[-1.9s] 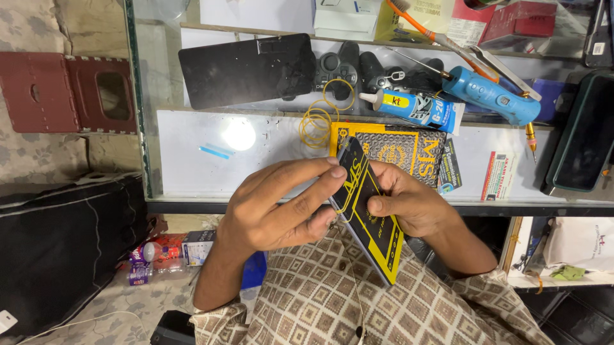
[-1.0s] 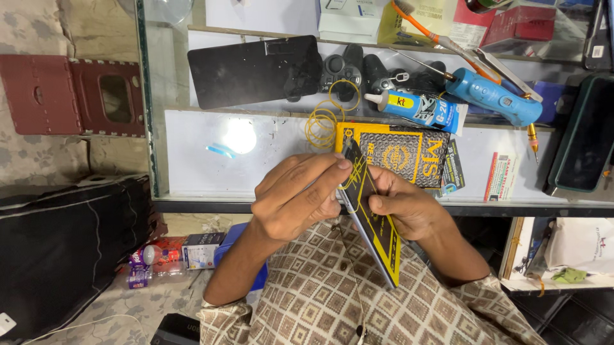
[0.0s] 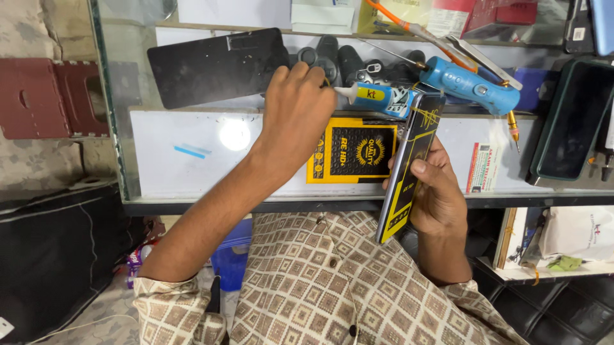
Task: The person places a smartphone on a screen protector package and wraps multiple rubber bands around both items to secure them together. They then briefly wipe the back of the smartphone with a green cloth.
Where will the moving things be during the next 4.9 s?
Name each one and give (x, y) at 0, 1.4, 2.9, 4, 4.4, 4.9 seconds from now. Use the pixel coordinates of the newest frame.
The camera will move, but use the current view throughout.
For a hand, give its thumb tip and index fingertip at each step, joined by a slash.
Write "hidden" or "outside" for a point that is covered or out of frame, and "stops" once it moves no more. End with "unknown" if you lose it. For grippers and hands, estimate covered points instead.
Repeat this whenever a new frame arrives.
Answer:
light blue smartphone with black-and-yellow screen cover: (410, 168) (453, 145) (377, 138) (373, 188) (372, 182) (366, 178)
yellow rubber band: (425, 113) (493, 121) hidden (345, 148) (353, 138) (369, 130)
yellow rubber band: hidden (359, 187) (274, 259) (328, 199) (327, 194) (309, 184)
left hand: (316, 104)/(319, 102) (372, 193)/(371, 166) (279, 297)/(300, 296) (333, 201)/(327, 177) (332, 204)/(330, 190) (318, 193)/(318, 184)
right hand: (413, 163)/(407, 134) (441, 170)/(457, 113) (392, 144)/(378, 119) (358, 199)/(388, 178) (376, 204)/(383, 178) (370, 205)/(381, 179)

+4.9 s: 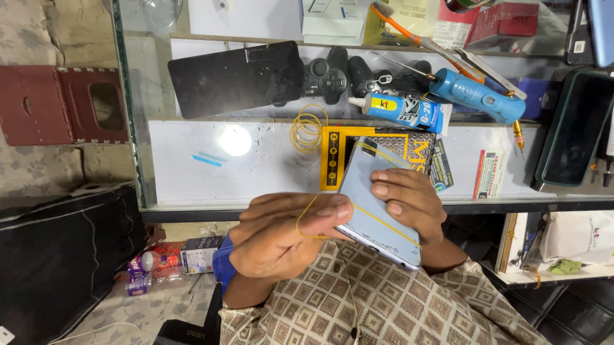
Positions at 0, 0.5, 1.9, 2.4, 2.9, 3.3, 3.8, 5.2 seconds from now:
light blue smartphone with black-and-yellow screen cover: (380, 203) (390, 192) (376, 157) (371, 177) (385, 157) (416, 147) (424, 150) (404, 147)
yellow rubber band: (382, 155) (421, 137) (405, 132) (391, 159) (422, 129) (466, 117) (474, 121) (454, 105)
yellow rubber band: (331, 213) (338, 220) (291, 203) (303, 216) (313, 206) (333, 194) (330, 196) (329, 204)
left hand: (336, 218)/(338, 211) (318, 254)/(313, 211) (308, 199)/(309, 178) (319, 212)/(316, 189) (332, 200)/(323, 171) (351, 194)/(346, 166) (339, 200)/(353, 173) (340, 205)/(343, 188)
right hand: (383, 226)/(393, 202) (384, 217)/(389, 211) (470, 158)/(471, 102) (429, 142)/(417, 137) (468, 125)/(451, 117) (502, 118)/(480, 114) (513, 127)/(488, 119) (485, 114)/(466, 109)

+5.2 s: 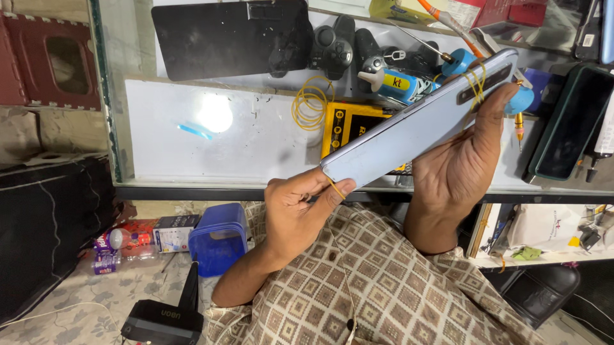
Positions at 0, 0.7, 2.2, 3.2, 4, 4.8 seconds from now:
light blue smartphone with black-and-yellow screen cover: (420, 127) (391, 148) (385, 140) (364, 163) (381, 121) (382, 147)
yellow rubber band: (476, 84) hidden (373, 195) hidden (389, 172) hidden
yellow rubber band: (333, 184) (331, 190) (318, 188) (365, 161) (369, 136) (358, 162)
left hand: (345, 186)/(350, 167) (344, 192)/(343, 173) (253, 294)/(283, 268) (375, 197)/(344, 144) (297, 222)/(297, 222) (417, 183)/(378, 74)
right hand: (509, 96)/(489, 89) (371, 184)/(372, 129) (412, 115)/(388, 100) (369, 157)/(370, 136) (410, 91)/(387, 84) (386, 131)/(388, 110)

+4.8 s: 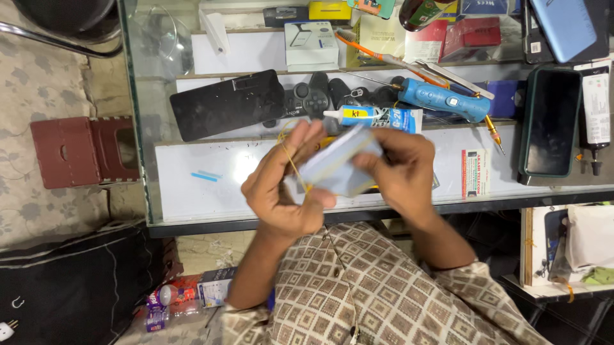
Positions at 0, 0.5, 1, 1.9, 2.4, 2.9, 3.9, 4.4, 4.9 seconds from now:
light blue smartphone with black-and-yellow screen cover: (340, 165) (341, 193) (364, 199) (399, 143) (375, 142) (360, 155) (355, 161) (350, 176) (350, 159)
yellow rubber band: hidden hidden hidden (384, 197) (362, 193) (357, 206) (340, 205) (346, 211) (345, 203)
yellow rubber band: (299, 172) (339, 199) (357, 192) (414, 104) (388, 97) (361, 113) (358, 142) (349, 167) (353, 141)
yellow rubber band: hidden hidden hidden hidden (291, 147) (264, 138) (314, 183) (312, 197) (312, 189)
left hand: (344, 181)/(306, 111) (346, 214)/(322, 180) (355, 234)/(390, 227) (298, 160)/(292, 160) (296, 163)/(288, 160) (258, 153)/(258, 153) (329, 185)/(324, 172) (328, 200)/(311, 197) (328, 195)/(317, 172)
right hand: (353, 154)/(355, 138) (344, 199)/(342, 183) (371, 192)/(364, 184) (430, 122)/(409, 114) (389, 144)/(380, 119) (370, 153)/(360, 124) (363, 180)/(367, 148) (372, 189)/(360, 166) (361, 172)/(360, 143)

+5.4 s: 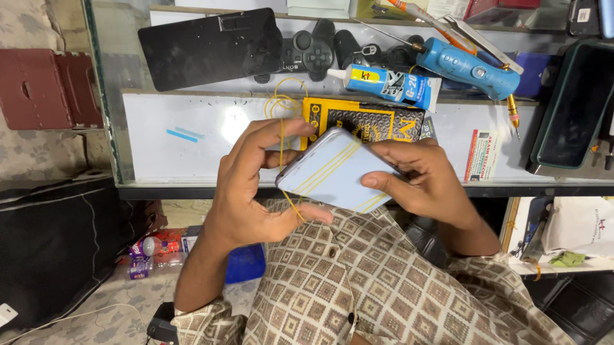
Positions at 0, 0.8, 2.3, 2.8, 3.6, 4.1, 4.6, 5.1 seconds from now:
light blue smartphone with black-and-yellow screen cover: (338, 172) (333, 174) (334, 185) (316, 156) (326, 125) (322, 111) (312, 155) (331, 171)
yellow rubber band: (372, 202) (367, 200) hidden (357, 187) (346, 186) (335, 176) hidden hidden
yellow rubber band: (326, 168) (314, 152) hidden (310, 143) (322, 91) (318, 64) (310, 148) (309, 157)
yellow rubber band: (284, 177) (326, 183) (324, 188) (314, 193) (294, 204) (277, 206) (297, 169) (316, 171)
left hand: (331, 218)/(294, 126) (322, 222)/(312, 177) (327, 205)/(312, 173) (316, 199)/(311, 201) (249, 278)/(253, 288) (347, 276)/(282, 234) (314, 176)/(268, 98) (325, 192)/(309, 161)
right hand: (367, 178)/(359, 154) (349, 173)/(341, 152) (346, 193)/(327, 171) (343, 159)/(338, 141) (349, 121)/(336, 105) (342, 106)/(323, 95) (346, 156)/(347, 120) (336, 180)/(338, 150)

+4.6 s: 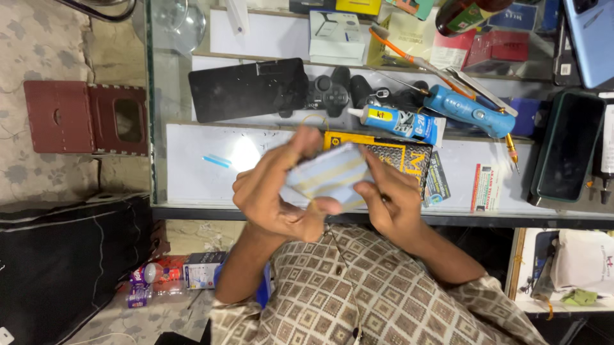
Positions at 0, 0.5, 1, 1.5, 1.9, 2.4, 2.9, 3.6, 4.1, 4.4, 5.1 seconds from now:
light blue smartphone with black-and-yellow screen cover: (331, 177) (345, 192) (352, 197) (340, 200) (340, 166) (350, 161) (386, 162) (430, 152) (423, 152) (423, 148) (426, 157)
yellow rubber band: hidden hidden hidden (381, 227) (369, 216) (370, 212) (385, 212) (398, 205) (394, 202) (389, 197) (365, 191)
yellow rubber band: (326, 172) (326, 180) (325, 188) (325, 197) (338, 149) (348, 141) (388, 139) (446, 121) (439, 118) (442, 117) (467, 138)
yellow rubber band: (321, 187) (333, 192) (338, 199) (344, 206) (341, 181) (353, 167) (384, 169) (431, 149) (424, 150) (424, 145) (430, 156)
yellow rubber band: hidden hidden hidden hidden hidden hidden hidden hidden (316, 121) (314, 123) (269, 156)
left hand: (336, 194)/(299, 126) (341, 211)/(327, 183) (322, 211)/(317, 179) (319, 223)/(372, 272) (327, 220)/(315, 209) (324, 199)/(327, 189) (351, 194)/(356, 186) (313, 142)/(313, 135) (300, 128)/(310, 111) (307, 120)/(312, 111) (277, 158)/(265, 147)
right hand: (358, 181)/(361, 149) (349, 201)/(352, 174) (348, 197)/(368, 180) (360, 191)/(381, 155) (365, 164)/(374, 131) (370, 161)/(382, 134) (397, 165)/(409, 140) (443, 162)/(439, 137) (434, 157)/(430, 134) (431, 155)/(430, 132) (413, 173)/(428, 148)

